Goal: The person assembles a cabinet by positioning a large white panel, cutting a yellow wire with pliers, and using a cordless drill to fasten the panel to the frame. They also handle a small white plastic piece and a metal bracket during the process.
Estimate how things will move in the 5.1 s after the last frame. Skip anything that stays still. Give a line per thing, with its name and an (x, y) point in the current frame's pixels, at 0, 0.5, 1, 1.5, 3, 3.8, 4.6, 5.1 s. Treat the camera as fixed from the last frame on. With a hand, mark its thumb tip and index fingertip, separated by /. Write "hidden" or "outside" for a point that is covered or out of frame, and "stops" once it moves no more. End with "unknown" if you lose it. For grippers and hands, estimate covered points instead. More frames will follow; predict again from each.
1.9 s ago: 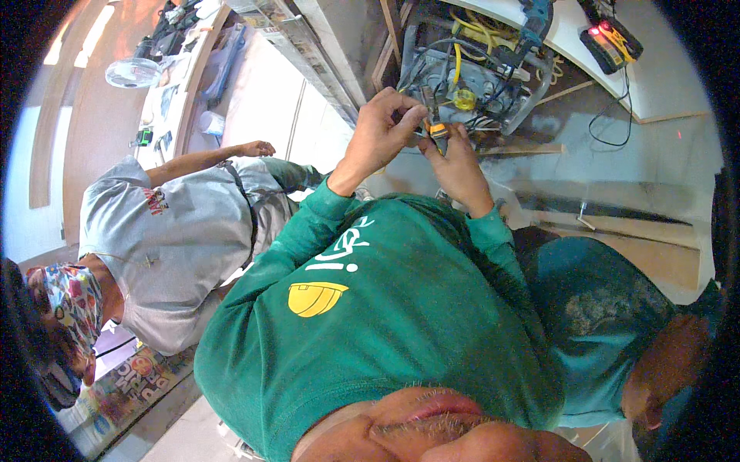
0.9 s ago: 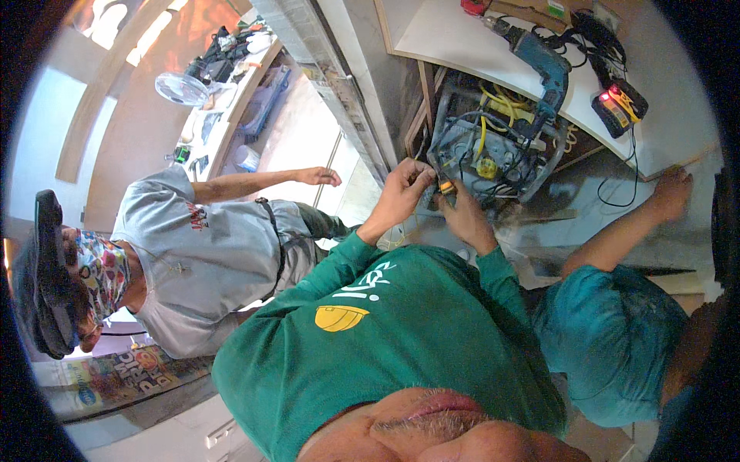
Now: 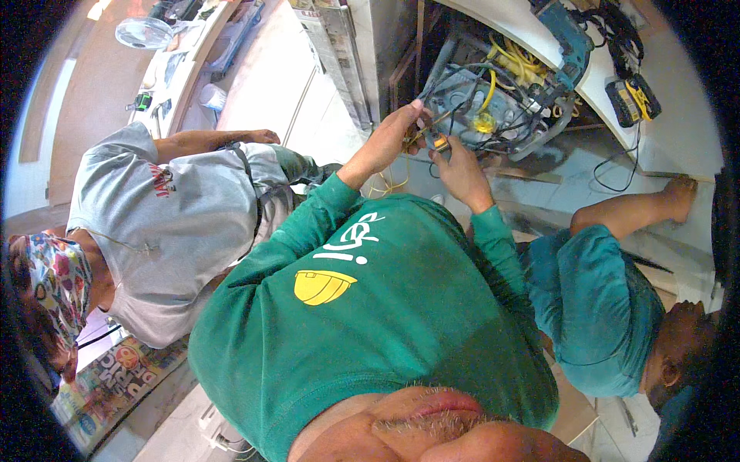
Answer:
pliers with orange and black handles: (439, 142) (444, 142) (436, 174) (433, 194) (498, 0) (502, 10) stops
thin yellow wire: (390, 182) (398, 180) (424, 165) (423, 179) (399, 145) (410, 140) outside outside
left hand: (416, 107)/(428, 121) (430, 132)/(440, 123) (438, 158)/(438, 163) (430, 183)/(428, 184) (406, 87)/(412, 89) (411, 82)/(418, 85) outside outside
right hand: (433, 151)/(442, 137) (439, 156)/(450, 141) (427, 184)/(437, 174) (429, 207)/(440, 194) (489, 1)/(517, 3) (433, 87)/(434, 85) outside outside

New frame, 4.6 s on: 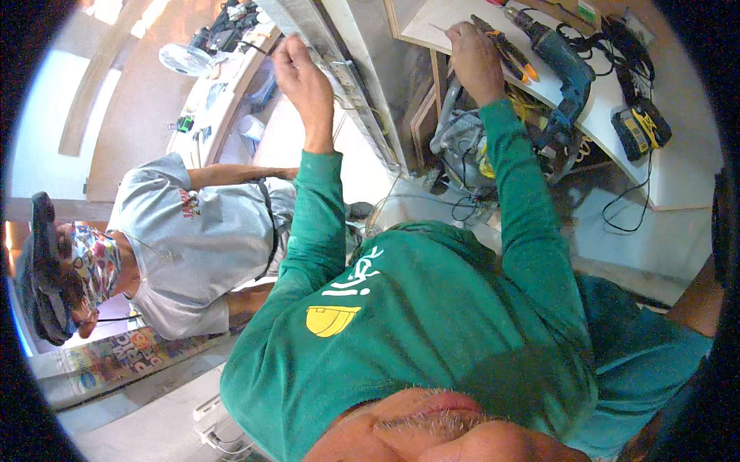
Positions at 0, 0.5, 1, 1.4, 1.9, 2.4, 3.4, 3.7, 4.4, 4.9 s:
thin yellow wire: (257, 49) (286, 15) (294, 32) (301, 30) (306, 27) (310, 34) (285, 14) (299, 40) (504, 116) outside
left hand: (300, 42)/(301, 40) (353, 4)/(328, 13) (357, 3)/(330, 10) outside/(324, 8) outside/(326, 3) (358, 1)/(330, 6) outside/(326, 4) (336, 45)/(352, 49) (425, 88)/(427, 65) (395, 140)/(393, 117)
right hand: (450, 35)/(449, 34) (429, 17)/(429, 18) (428, 16)/(427, 15) (414, 7)/(417, 9) (422, 9)/(420, 6) (404, 24)/(403, 12) (391, 26)/(393, 20) (381, 127)/(387, 102) (509, 156)/(498, 165) outside

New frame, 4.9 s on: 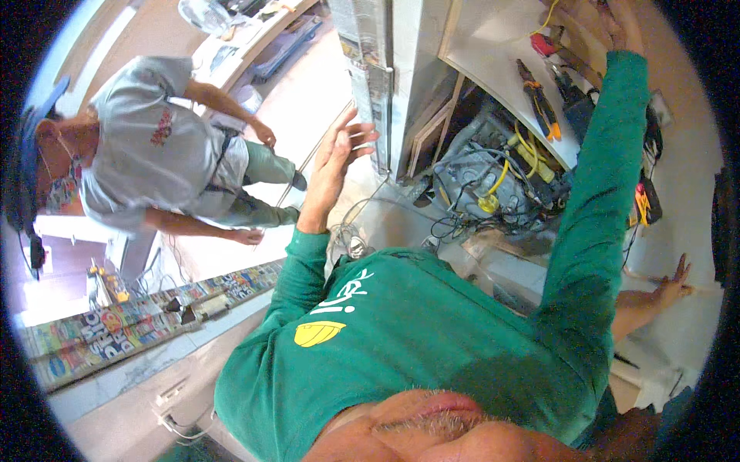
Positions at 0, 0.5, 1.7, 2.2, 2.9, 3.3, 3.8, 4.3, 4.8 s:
thin yellow wire: (552, 12) (501, 10) hidden hidden hidden hidden hidden hidden hidden
left hand: (341, 135)/(353, 114) (339, 241)/(337, 240) (318, 261)/(319, 266) (303, 238)/(307, 239) (302, 237)/(305, 239) (272, 249)/(276, 247) (268, 256)/(273, 254) (268, 246)/(275, 249) (254, 197)/(255, 203)
right hand: outside (542, 9)/(555, 9) (282, 150)/(284, 136) (313, 86)/(316, 78) (290, 102)/(294, 94) (207, 120)/(210, 113) (157, 145)/(161, 139) (144, 155)/(146, 155) (155, 172)/(157, 172)

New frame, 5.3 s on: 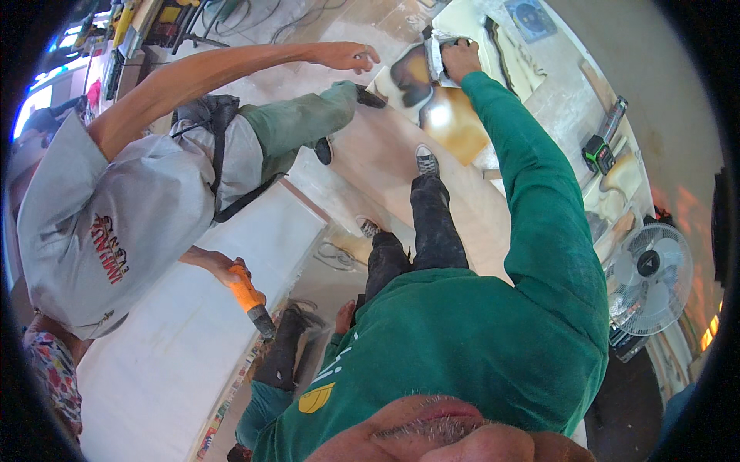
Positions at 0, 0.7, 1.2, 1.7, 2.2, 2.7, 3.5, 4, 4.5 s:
orange cordless drill: (246, 292) (246, 292) (246, 292) (246, 292) (314, 298) (367, 411) (347, 419) (370, 429) (315, 455)
left hand: (355, 306)/(356, 305) (336, 280)/(339, 274) (361, 303)/(367, 286) (311, 305)/(313, 297) (271, 351)/(268, 336) (381, 396)/(392, 390) (364, 447)/(351, 428) outside outside/(325, 457)
right hand: (450, 57)/(450, 55) (488, 110)/(485, 98) (376, 297)/(374, 298) (383, 328)/(381, 311) (305, 307)/(327, 278) (371, 384)/(385, 381) (333, 425)/(335, 427) (319, 456)/(345, 459) (314, 444)/(328, 446)

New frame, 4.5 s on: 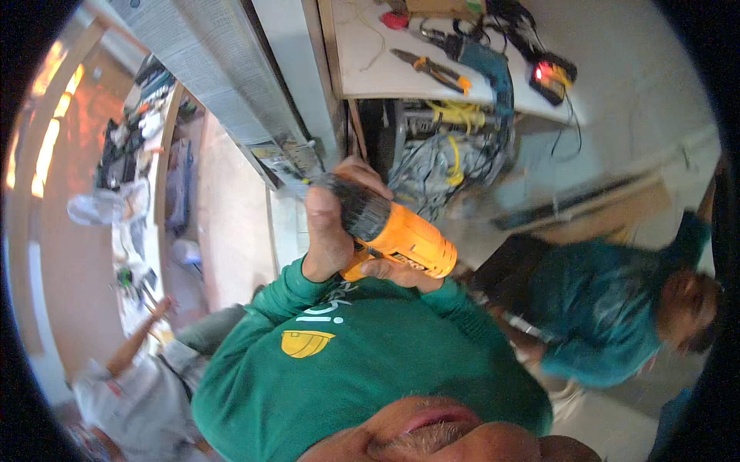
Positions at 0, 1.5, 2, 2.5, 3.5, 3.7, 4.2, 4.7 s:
orange cordless drill: (399, 234) (478, 113) (471, 105) (442, 75) (437, 73) stops
black screw: hidden (369, 81) (364, 81) (344, 69) (333, 69) (333, 70) (328, 68) (334, 72)
left hand: (302, 208)/(384, 196) (369, 80)/(378, 77) (370, 84)/(376, 76) (346, 68)/(353, 65) (341, 67)/(347, 63) (339, 66)/(345, 62) stops
right hand: (359, 276)/(353, 228) (458, 137)/(445, 123) (453, 124)/(441, 123) (419, 89)/(416, 94) (417, 86)/(409, 91) (415, 84)/(407, 90) (413, 80)/(405, 86) (419, 79)/(412, 87)

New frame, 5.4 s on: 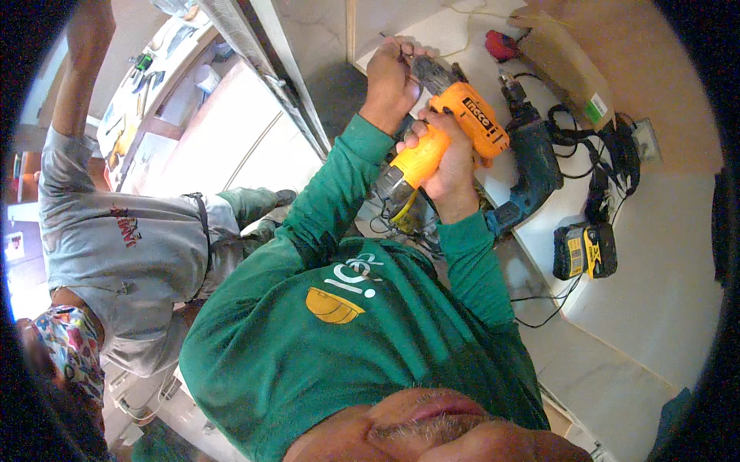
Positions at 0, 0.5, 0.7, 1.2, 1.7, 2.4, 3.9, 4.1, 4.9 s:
orange cordless drill: (466, 115) (465, 118) (466, 117) (466, 113) (475, 102) stops
left hand: (391, 38)/(403, 44) (389, 40)/(400, 45) (391, 40)/(403, 45) (392, 39)/(402, 44) (383, 36)/(399, 41) (454, 62)/(457, 80) (467, 82)/(460, 114) (466, 84)/(460, 114) (466, 78)/(460, 108)
right hand: (435, 113)/(425, 114) (431, 113)/(425, 112) (434, 114)/(428, 114) (434, 112)/(427, 110) (449, 105)/(435, 106) (453, 108)/(439, 109) (446, 112)/(437, 124) stops

